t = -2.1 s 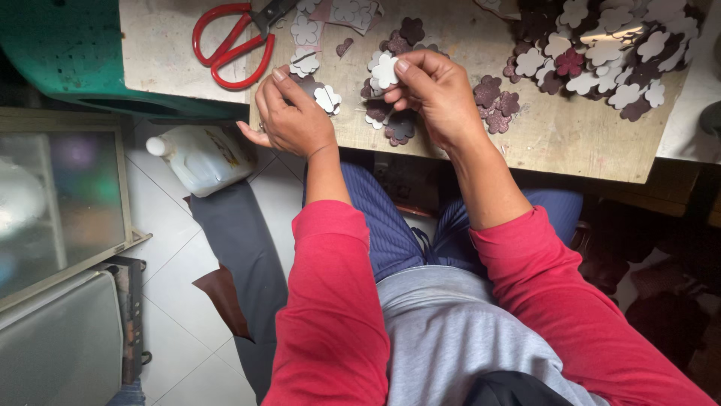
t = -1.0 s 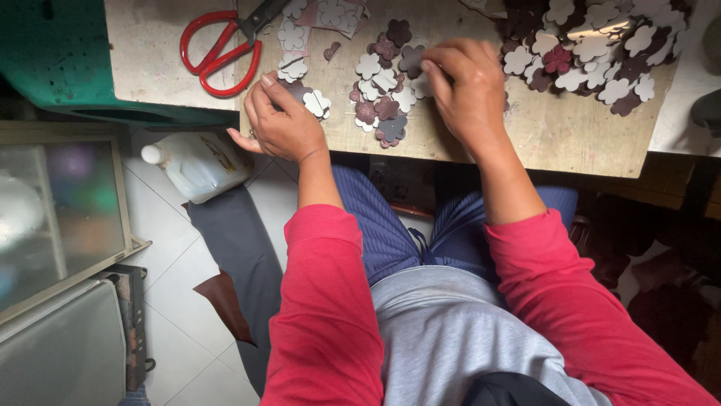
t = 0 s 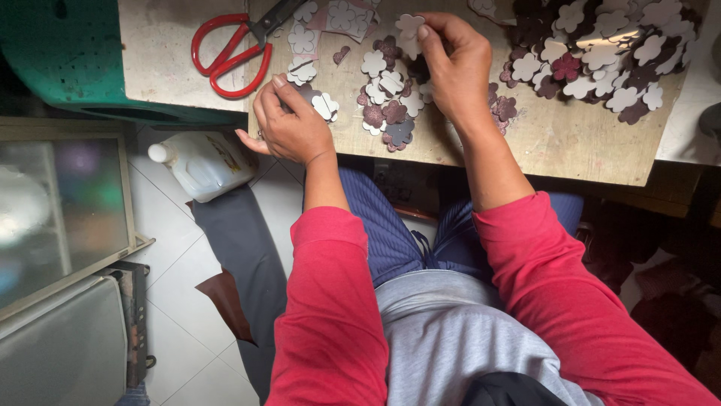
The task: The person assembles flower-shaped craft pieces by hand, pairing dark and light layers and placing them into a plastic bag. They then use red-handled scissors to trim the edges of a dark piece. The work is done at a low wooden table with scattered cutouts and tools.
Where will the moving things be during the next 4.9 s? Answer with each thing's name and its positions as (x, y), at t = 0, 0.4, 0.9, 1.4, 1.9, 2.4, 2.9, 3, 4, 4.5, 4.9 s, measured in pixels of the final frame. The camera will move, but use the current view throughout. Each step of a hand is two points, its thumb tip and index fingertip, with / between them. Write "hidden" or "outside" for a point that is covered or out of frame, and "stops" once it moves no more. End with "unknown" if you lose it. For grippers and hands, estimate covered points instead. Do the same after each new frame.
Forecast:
maroon and white flower cutout: (410, 27) (412, 87) (432, 115) (429, 119) (430, 125) (424, 132) (430, 124) (430, 124) (445, 129) (448, 129) hidden
maroon flower cutout: hidden hidden (417, 137) (417, 137) (417, 137) (416, 138) hidden hidden (422, 117) (420, 124) (464, 115)
right hand: (421, 26)/(416, 15) (424, 90)/(417, 82) (464, 124)/(450, 110) (436, 121)/(445, 115) (442, 130)/(452, 121) (432, 136)/(425, 123) (437, 127)/(441, 117) (439, 125)/(440, 114) (467, 108)/(442, 99) (428, 125)/(431, 111) (473, 116)/(481, 97)

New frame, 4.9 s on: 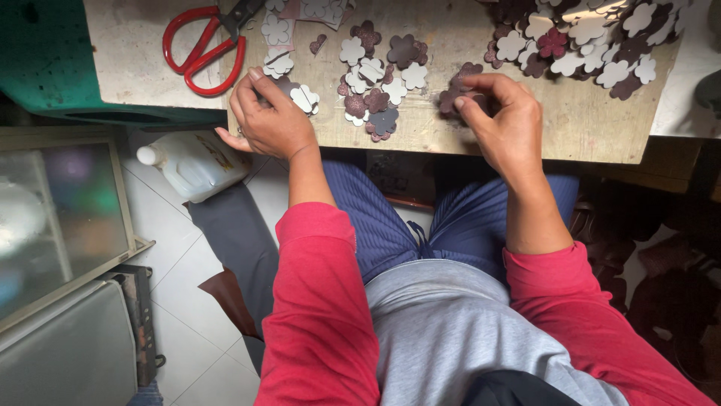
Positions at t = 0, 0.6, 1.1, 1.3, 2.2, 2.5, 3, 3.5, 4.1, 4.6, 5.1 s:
dark brown flower cutout: (365, 34) (372, 36) (397, 64) (399, 68) (415, 70) (454, 22) stops
dark grey-brown flower cutout: (402, 50) (402, 50) (402, 50) (402, 50) (402, 50) (402, 50) (403, 60) (413, 54) (426, 48) (402, 22) (403, 22)
maroon and white flower cutout: (351, 51) (351, 51) (351, 51) (351, 51) (351, 51) (351, 51) (351, 51) (351, 51) (351, 51) (351, 51) (382, 29)
right hand: (461, 101)/(468, 81) (375, 42)/(378, 23) (414, 65)/(413, 53) (415, 70)/(415, 57) (435, 79)/(436, 70) (464, 29)/(468, 8) (403, 70)/(412, 41) (426, 49)/(415, 58) (437, 35)/(431, 28) (399, 37)/(401, 11) (391, 28)/(392, 6)

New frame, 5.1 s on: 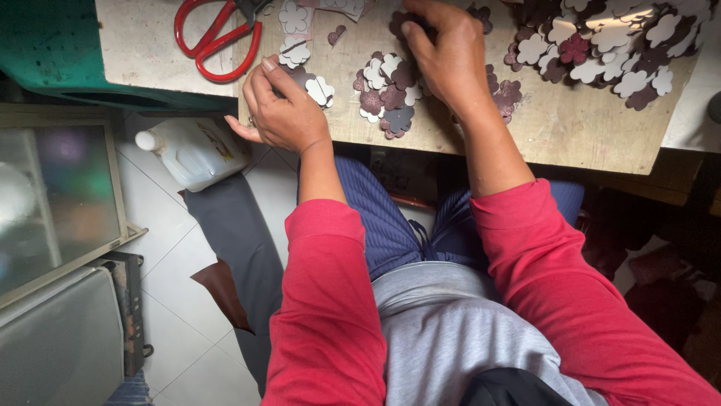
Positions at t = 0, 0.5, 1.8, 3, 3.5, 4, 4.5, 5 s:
maroon and white flower cutout: (403, 74) (418, 96) (421, 114) (407, 114) (407, 114) (407, 114) hidden hidden
maroon and white flower cutout: hidden (437, 52) (437, 52) (435, 51) (427, 65) (430, 104) hidden hidden
white flower cutout: hidden (391, 66) (391, 66) (391, 66) (391, 66) (391, 66) (377, 69) (412, 57)
right hand: (409, 24)/(411, 2) (428, 107)/(422, 110) (429, 122)/(438, 107) (435, 71)/(442, 48) (434, 77)/(438, 77) (434, 114)/(439, 118) (382, 84)/(388, 62) (404, 66)/(413, 46)

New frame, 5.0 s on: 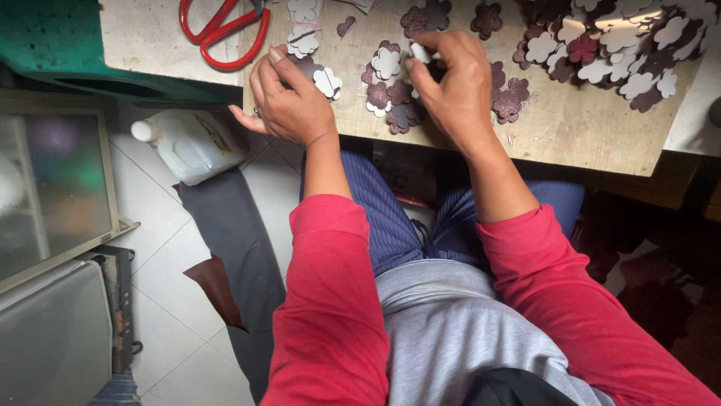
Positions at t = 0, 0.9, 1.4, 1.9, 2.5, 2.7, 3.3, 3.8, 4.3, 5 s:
white flower cutout: (420, 52) (437, 48) stops
layered white and brown flower cutout: (386, 63) (404, 78) (423, 76) (405, 74) (399, 73) (400, 73) (408, 78) (420, 66) (420, 68) (400, 95)
left hand: (276, 54)/(283, 50) (279, 54)/(295, 50) (337, 61)/(323, 43) (388, 72)/(388, 50) (386, 75)/(380, 57) (388, 78)/(381, 60) (392, 81)/(379, 64) (378, 78)/(378, 62) (384, 80)/(380, 59) (389, 97)/(386, 70)
right hand: (411, 61)/(421, 41) (409, 88)/(419, 85) (424, 87)/(432, 88) (401, 96)/(426, 80) (408, 84)/(414, 66) (410, 87)/(415, 71) (422, 76)/(427, 62) (426, 81)/(430, 69) (436, 76)/(449, 46) (415, 93)/(415, 86)

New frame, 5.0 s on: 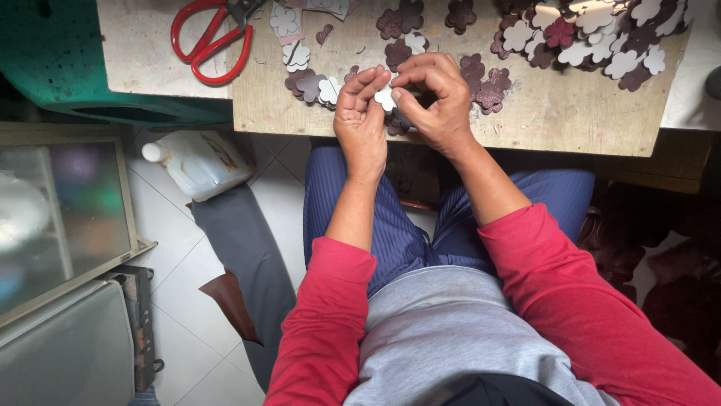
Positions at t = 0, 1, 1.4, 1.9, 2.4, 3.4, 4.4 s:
layered white and brown flower cutout: (388, 96) (394, 85) (397, 84) (396, 82) (400, 82) (398, 79) (394, 91)
left hand: (379, 99)/(372, 73) (381, 82)/(370, 64) (381, 82)/(370, 65) (379, 82)/(370, 66) (295, 63)/(278, 50) (394, 90)/(390, 76) (378, 106)/(367, 78)
right hand: (401, 91)/(400, 85) (404, 86)/(414, 68) (395, 96)/(407, 61) (407, 93)/(412, 59) (406, 90)/(408, 72) (403, 83)/(406, 72) (403, 86)/(402, 79)

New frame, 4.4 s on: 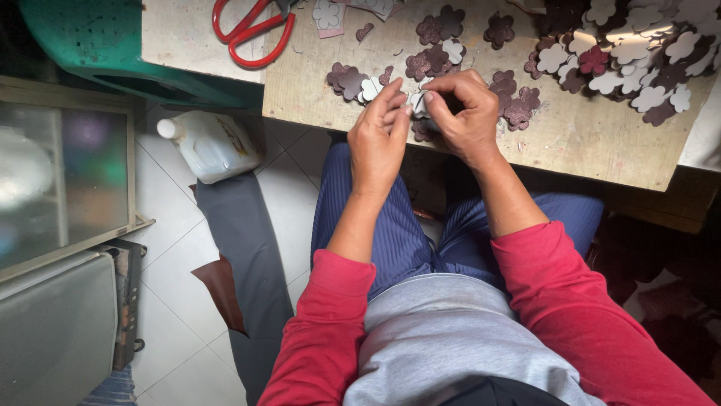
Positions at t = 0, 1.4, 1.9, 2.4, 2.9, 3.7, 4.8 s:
layered white and brown flower cutout: (420, 97) (426, 81) (449, 77) hidden hidden hidden hidden
bunch of maroon flower cutouts: (515, 100) (515, 100) (515, 100) (496, 103) (497, 100) (521, 106) hidden
left hand: (402, 111)/(395, 82) (351, 100)/(330, 74) (363, 92)/(343, 62) (428, 136)/(379, 72) (430, 105)/(403, 56) (428, 88)/(415, 81) (407, 102)/(384, 62)
right hand: (429, 94)/(430, 87) (433, 91)/(437, 71) (451, 88)/(451, 70) (497, 129)/(524, 92) (463, 123)/(515, 78) (493, 113)/(525, 85) (502, 76)/(494, 79)

